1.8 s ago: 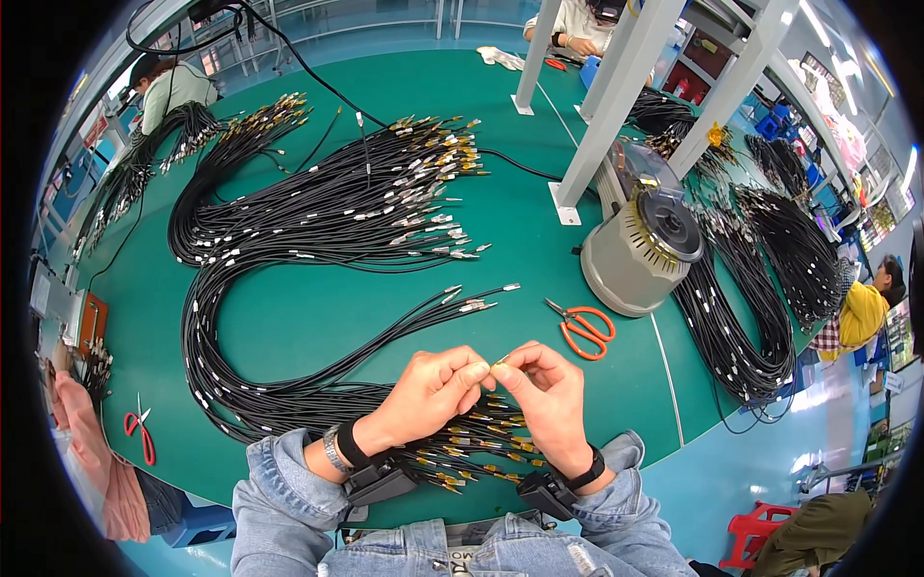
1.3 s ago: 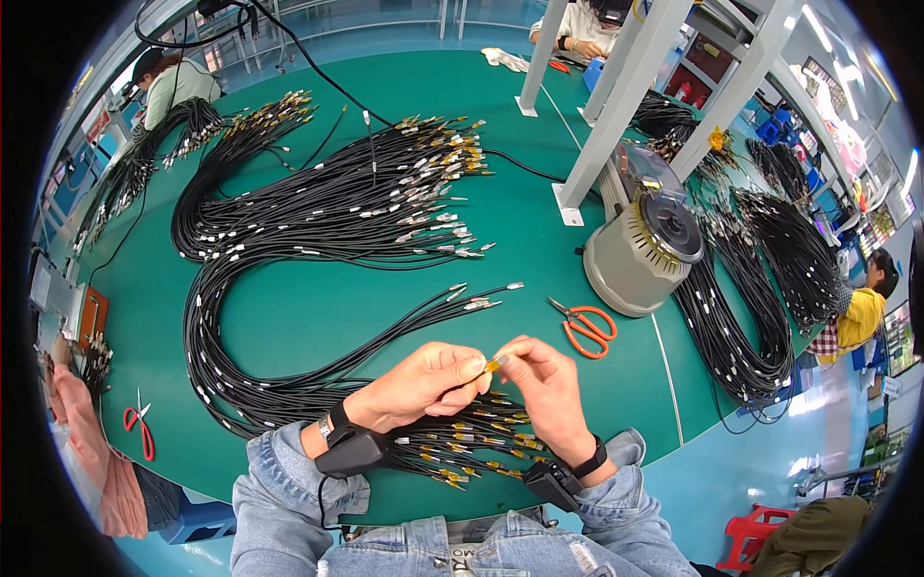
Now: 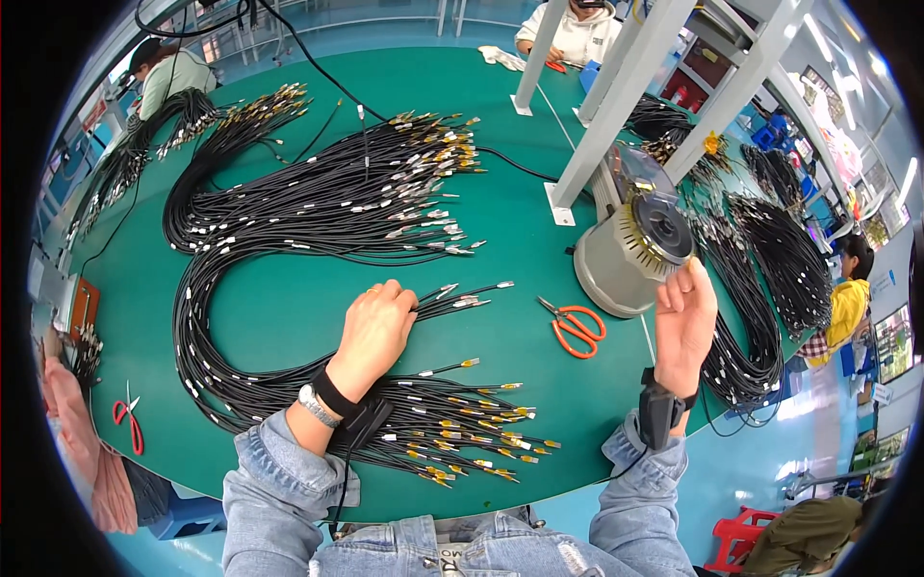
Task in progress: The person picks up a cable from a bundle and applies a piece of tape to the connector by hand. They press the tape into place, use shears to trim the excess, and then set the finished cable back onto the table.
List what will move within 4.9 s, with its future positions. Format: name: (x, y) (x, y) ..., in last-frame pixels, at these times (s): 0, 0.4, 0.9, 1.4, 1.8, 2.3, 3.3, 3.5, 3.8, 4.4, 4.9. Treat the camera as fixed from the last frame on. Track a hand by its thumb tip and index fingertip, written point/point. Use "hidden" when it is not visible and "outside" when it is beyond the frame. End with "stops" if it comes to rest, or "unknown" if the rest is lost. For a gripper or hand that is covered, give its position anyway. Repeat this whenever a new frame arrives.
black cable with metal connector: (465, 300) (465, 300) (465, 300) (465, 300) (466, 300) (469, 299) (499, 340) stops
piece of yellow tape: (687, 260) (588, 310) (554, 320) (545, 325) (540, 326) (538, 326) (500, 349) stops
left hand: (409, 317)/(407, 310) (404, 302)/(397, 301) (436, 318)/(437, 311) (440, 319)/(444, 312) (457, 320)/(456, 311) (453, 307)/(450, 306) (480, 352)/(482, 344) (481, 356)/(482, 345) (481, 358)/(482, 347) (481, 357)/(485, 348) (475, 360)/(493, 338)
right hand: (699, 264)/(692, 275) (600, 312)/(597, 323) (563, 325)/(559, 329) (553, 327)/(551, 334) (550, 327)/(547, 336) (547, 325)/(547, 334) (502, 357)/(501, 358) stops

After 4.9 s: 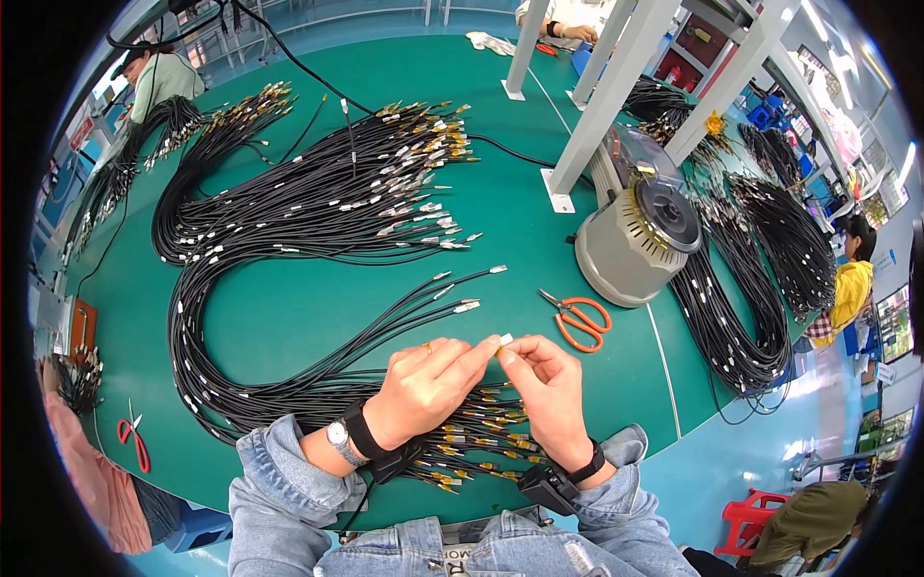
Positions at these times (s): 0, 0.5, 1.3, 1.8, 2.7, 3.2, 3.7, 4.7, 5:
black cable with metal connector: (502, 340) (498, 337) (494, 348) (494, 350) (494, 351) (489, 363) (484, 357) (470, 362) (470, 362)
piece of yellow tape: (500, 351) (495, 346) (492, 349) (492, 350) (487, 356) (486, 366) (482, 359) (469, 362) (469, 362)
piece of yellow tape: hidden hidden hidden hidden hidden hidden hidden (661, 247) (687, 250)
left hand: (476, 361)/(493, 339) (475, 353)/(485, 335) (473, 354)/(478, 348) (476, 354)/(476, 354) (478, 358)/(476, 369) (475, 365)/(474, 398) (467, 354)/(462, 395) (419, 331)/(416, 321) (428, 332)/(421, 326)
right hand: (503, 356)/(499, 351) (498, 359)/(495, 353) (492, 362)/(492, 361) (492, 362)/(491, 363) (493, 364)/(494, 363) (487, 370)/(487, 364) (488, 368)/(479, 357) (673, 246)/(666, 254) (691, 252)/(684, 263)

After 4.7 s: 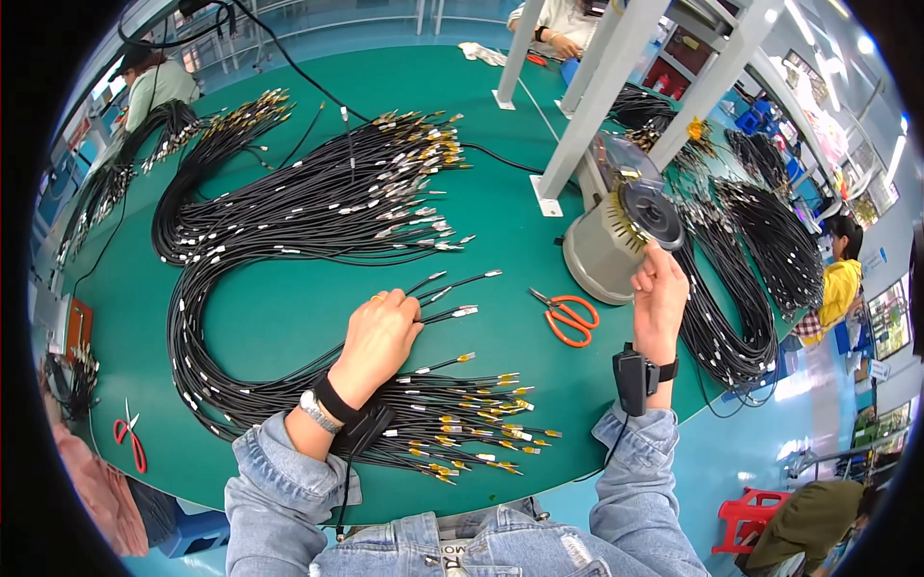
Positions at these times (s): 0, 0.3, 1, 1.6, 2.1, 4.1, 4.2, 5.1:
black cable with metal connector: (463, 312) (463, 312) (464, 320) (472, 335) (478, 336) (479, 338) (479, 338) (465, 320)
piece of yellow tape: (644, 245) (667, 246) (506, 321) (507, 316) (513, 316) (481, 344) stops
left hand: (415, 328)/(412, 319) (424, 329)/(417, 323) (445, 326)/(437, 321) (465, 349)/(459, 336) (440, 347)/(433, 338) (463, 351)/(466, 330) stops
right hand: (655, 244)/(649, 252) (671, 248)/(665, 258) (511, 326)/(511, 337) (496, 333)/(506, 322) (496, 335)/(513, 325) (482, 356)/(486, 358) stops

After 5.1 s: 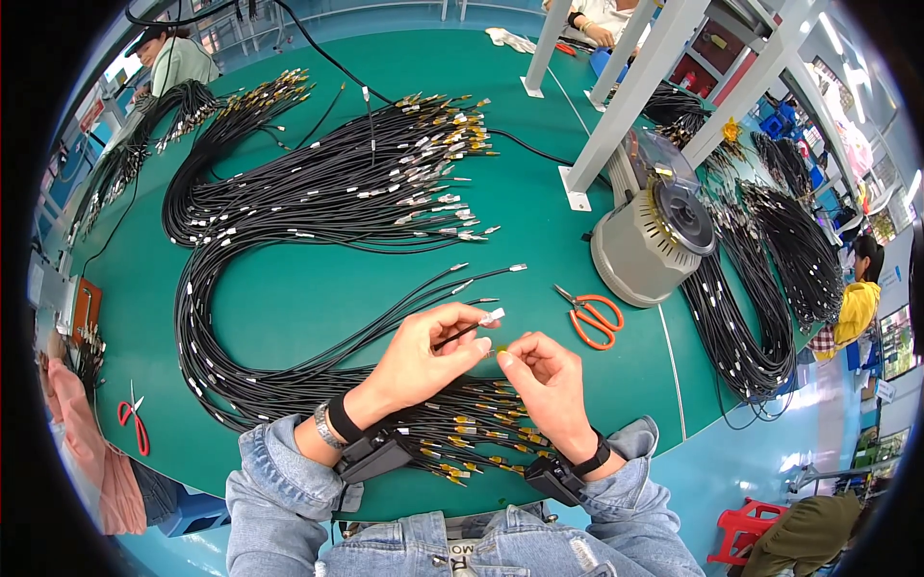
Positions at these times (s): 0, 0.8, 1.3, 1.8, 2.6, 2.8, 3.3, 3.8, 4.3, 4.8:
black cable with metal connector: (489, 319) (483, 321) (497, 326) (503, 338) (508, 340) (507, 340) (505, 343) (499, 342) (493, 327) (497, 338)
piece of yellow tape: (501, 349) (507, 355) (512, 345) (501, 343) (505, 344) (504, 345) (500, 346) (497, 343) (493, 330) (497, 342)
left hand: (484, 349)/(488, 326) (484, 340)/(479, 338) (485, 339)/(484, 325) (488, 353)/(487, 333) (485, 357)/(497, 339) (480, 360)/(507, 344) (483, 357)/(497, 337) (485, 352)/(488, 342) (481, 343)/(479, 331) (483, 347)/(476, 340)
right hand: (500, 359)/(503, 361) (506, 353)/(507, 340) (510, 353)/(513, 348) (502, 352)/(503, 352) (503, 353)/(504, 354) (504, 353)/(507, 355) (503, 358)/(501, 354) (502, 354)/(499, 349) (504, 357)/(505, 331) (503, 355)/(503, 357)

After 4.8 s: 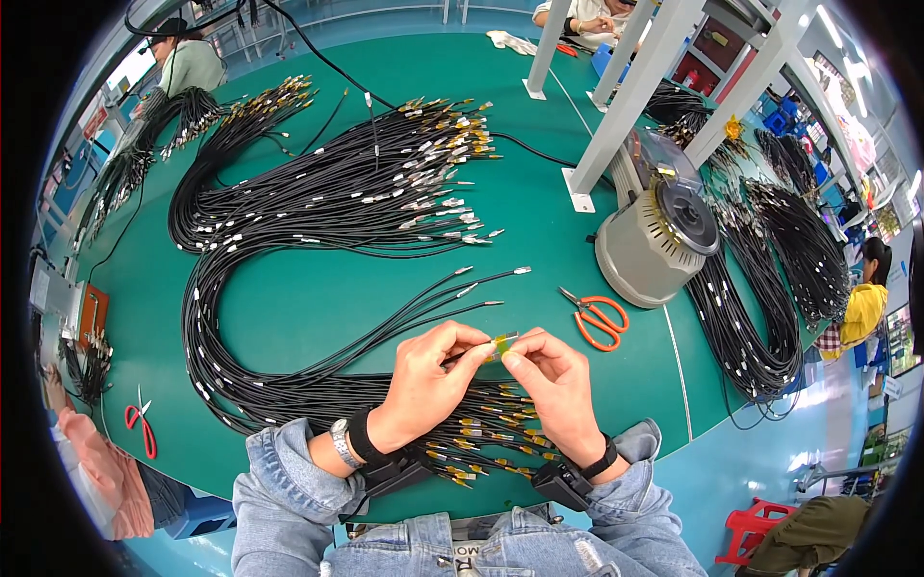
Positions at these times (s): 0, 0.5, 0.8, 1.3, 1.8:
left hand: (487, 349)/(480, 343) (489, 350)/(485, 353) (490, 351)/(485, 356) (486, 349)/(486, 366) (491, 361)/(487, 384)

